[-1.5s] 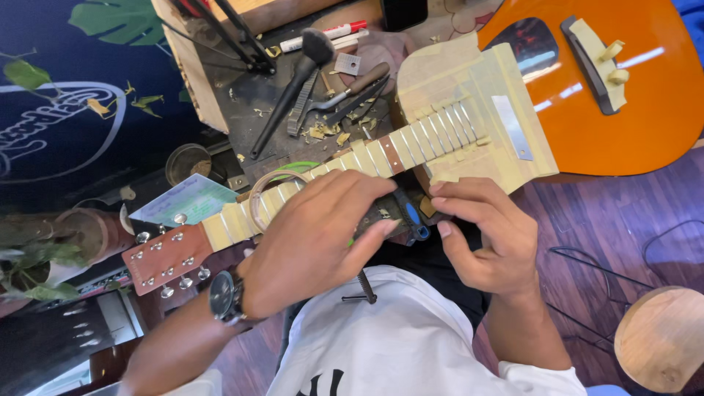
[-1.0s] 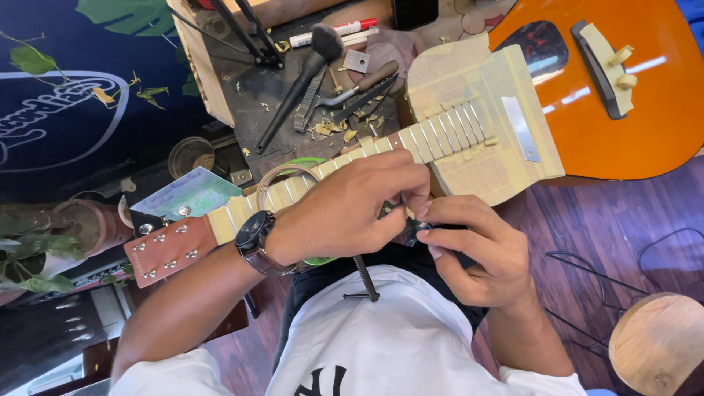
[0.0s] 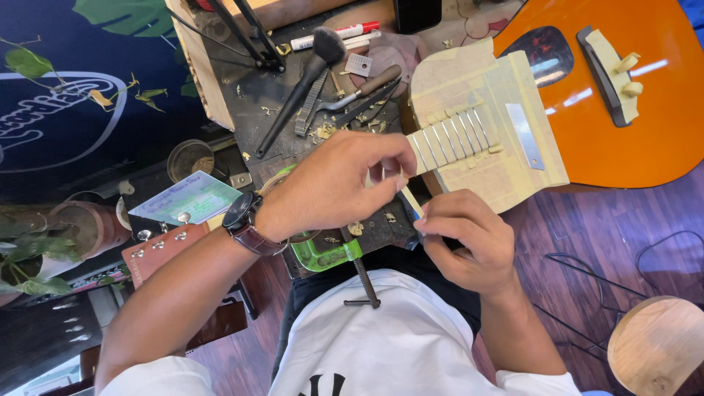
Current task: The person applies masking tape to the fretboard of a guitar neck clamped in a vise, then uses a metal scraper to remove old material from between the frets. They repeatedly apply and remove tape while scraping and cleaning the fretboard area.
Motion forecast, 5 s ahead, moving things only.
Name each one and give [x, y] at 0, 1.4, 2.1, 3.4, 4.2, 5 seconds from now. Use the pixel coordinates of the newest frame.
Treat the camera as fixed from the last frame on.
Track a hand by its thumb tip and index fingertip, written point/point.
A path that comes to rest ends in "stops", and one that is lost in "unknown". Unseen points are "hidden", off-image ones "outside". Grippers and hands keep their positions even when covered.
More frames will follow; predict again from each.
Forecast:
narrow masking tape strip: [411, 200] [404, 158] [407, 159] [407, 160] [405, 160] [414, 157]
left hand: [404, 184]/[407, 182] [399, 130]/[399, 123] [395, 136]/[400, 125] [394, 135]/[400, 123] [397, 131]/[397, 128] [408, 156]/[400, 139]
right hand: [428, 220]/[421, 228] [426, 178]/[417, 183] [423, 179]/[415, 183] [423, 179]/[417, 184] [427, 179]/[421, 184] [438, 184]/[430, 189]

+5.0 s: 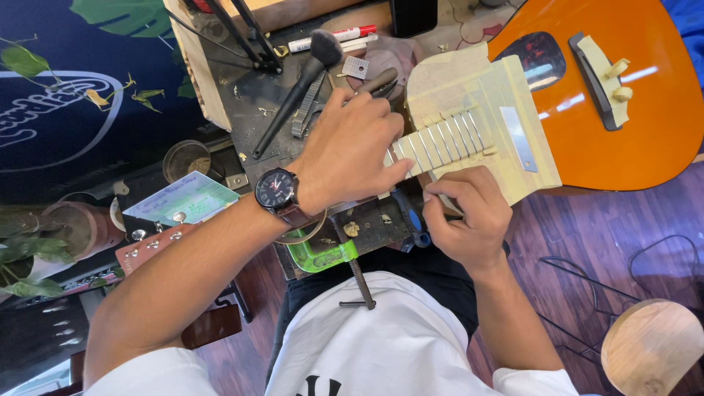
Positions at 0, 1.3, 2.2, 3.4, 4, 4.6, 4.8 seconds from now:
narrow masking tape strip: [618, 68] [615, 58] [490, 191] [427, 155] [393, 159] stops
left hand: [403, 157]/[396, 140] [411, 178]/[386, 132] [482, 207]/[505, 177] [418, 130]/[417, 143] [387, 134]/[391, 138] stops
right hand: [433, 184]/[425, 190] [611, 64]/[616, 81] [485, 200]/[491, 183] [438, 183]/[438, 184] [416, 177]/[407, 182] stops

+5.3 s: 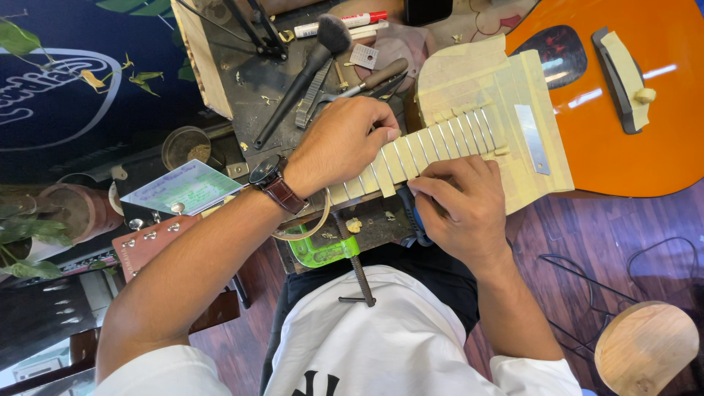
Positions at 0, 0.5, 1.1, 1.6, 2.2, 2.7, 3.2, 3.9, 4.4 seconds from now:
left hand: [392, 132]/[391, 140] [391, 131]/[390, 139] [391, 133]/[385, 143] [390, 129]/[393, 127] [415, 175]/[393, 143] [404, 171]/[388, 146] [429, 192]/[388, 147] [405, 115]/[392, 121] [389, 183]/[366, 151]
right hand: [422, 182]/[414, 187] [422, 182]/[413, 188] [421, 182]/[412, 188] [425, 187]/[417, 195] [444, 181]/[436, 183] [398, 181]/[395, 138] [548, 177]/[556, 159] [579, 167]/[576, 157] [461, 199]/[451, 195]

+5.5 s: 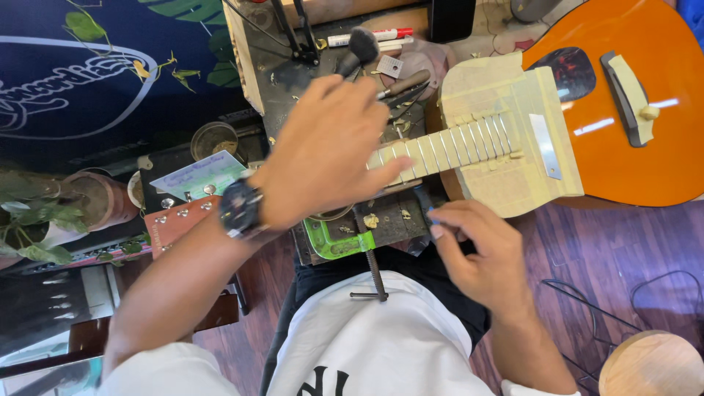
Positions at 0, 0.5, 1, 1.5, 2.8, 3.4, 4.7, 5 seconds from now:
wide masking tape strip: [389, 180] [389, 180] [389, 180] [389, 180] [389, 180] [389, 180] [367, 189] [359, 184]
left hand: [410, 185]/[374, 140] [283, 292]/[281, 302] [266, 240]/[246, 247] [257, 244]/[236, 221] [304, 273]/[303, 263] [313, 195]/[317, 196] [331, 202]/[337, 200] [335, 195]/[345, 198]
right hand: [435, 226]/[427, 218] [416, 183]/[404, 139] [415, 190]/[405, 138] [390, 211]/[361, 140] [410, 204]/[407, 199] [365, 201]/[357, 201] [360, 211]/[355, 216] [376, 237]/[370, 234]

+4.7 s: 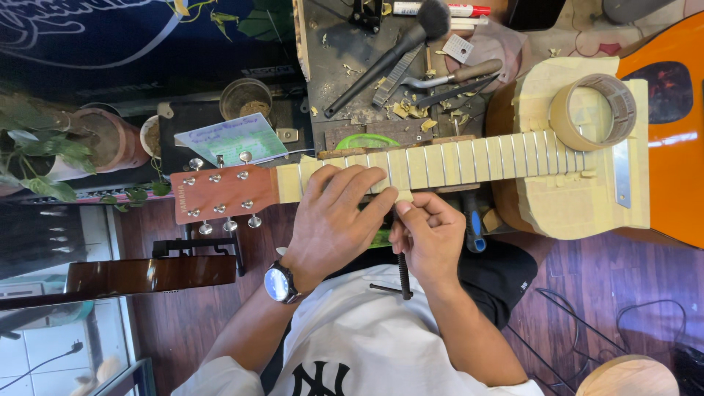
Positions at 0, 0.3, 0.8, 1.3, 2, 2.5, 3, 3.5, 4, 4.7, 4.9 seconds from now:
wide masking tape strip: [400, 177] [397, 173] [399, 150] [406, 91] [448, 214] [423, 189] [310, 144] [318, 183] stops
torn masking tape piece: hidden hidden hidden hidden hidden [443, 212] [442, 213] [420, 200] [417, 202] [422, 188] [430, 205]
left hand: [381, 193]/[390, 193] [392, 188]/[401, 193] [407, 146]/[395, 147] [409, 78]/[399, 92] [448, 229]/[430, 219] [427, 184]/[416, 188] [311, 158]/[304, 162] [355, 232]/[324, 210] [409, 185]/[416, 173] [421, 171]/[427, 163] [431, 183]/[440, 194]
right hand: [403, 205]/[397, 209] [415, 236]/[409, 231] [444, 240]/[438, 233] [456, 242]/[450, 238] [460, 205]/[458, 212] [477, 230]/[465, 223] [492, 228]/[488, 228] [454, 220]/[453, 219] [427, 234]/[425, 229] [417, 221]/[428, 208] [448, 210]/[465, 188]

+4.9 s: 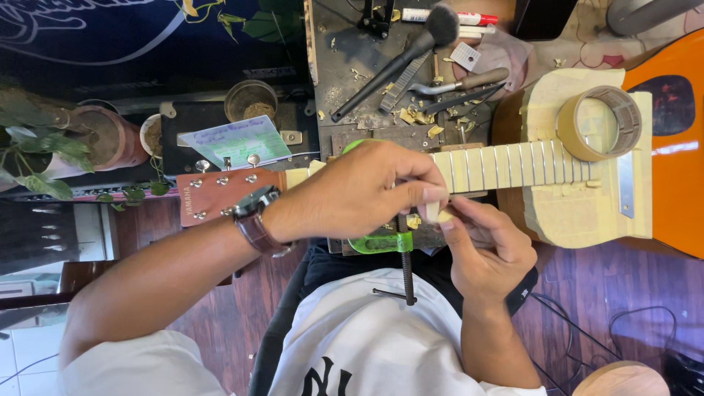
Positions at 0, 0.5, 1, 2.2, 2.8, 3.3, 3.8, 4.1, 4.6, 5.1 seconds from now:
wide masking tape strip: [318, 167] [318, 167] [318, 167] [318, 167] [318, 167] [318, 167] [318, 167] [318, 167] [318, 167] [330, 187]
torn masking tape piece: [436, 211] [431, 278] [445, 320] [433, 316] [451, 314] [449, 306] [440, 316] [455, 297] hidden hidden
left hand: [440, 190]/[448, 201] [437, 286]/[437, 285] [447, 326]/[426, 305] [436, 324]/[442, 322] [446, 321]/[451, 321] [443, 310]/[445, 300] [443, 317]/[435, 316] [434, 313]/[399, 291] [334, 209]/[335, 207] [320, 182]/[342, 180]
right hand: [453, 215]/[469, 194] [428, 281]/[440, 272] [460, 325]/[456, 317] [435, 325]/[430, 315] [452, 320]/[453, 313] [456, 310]/[455, 303] [440, 323]/[444, 310] [458, 308]/[448, 300] [452, 215]/[447, 207] [426, 244]/[420, 238]

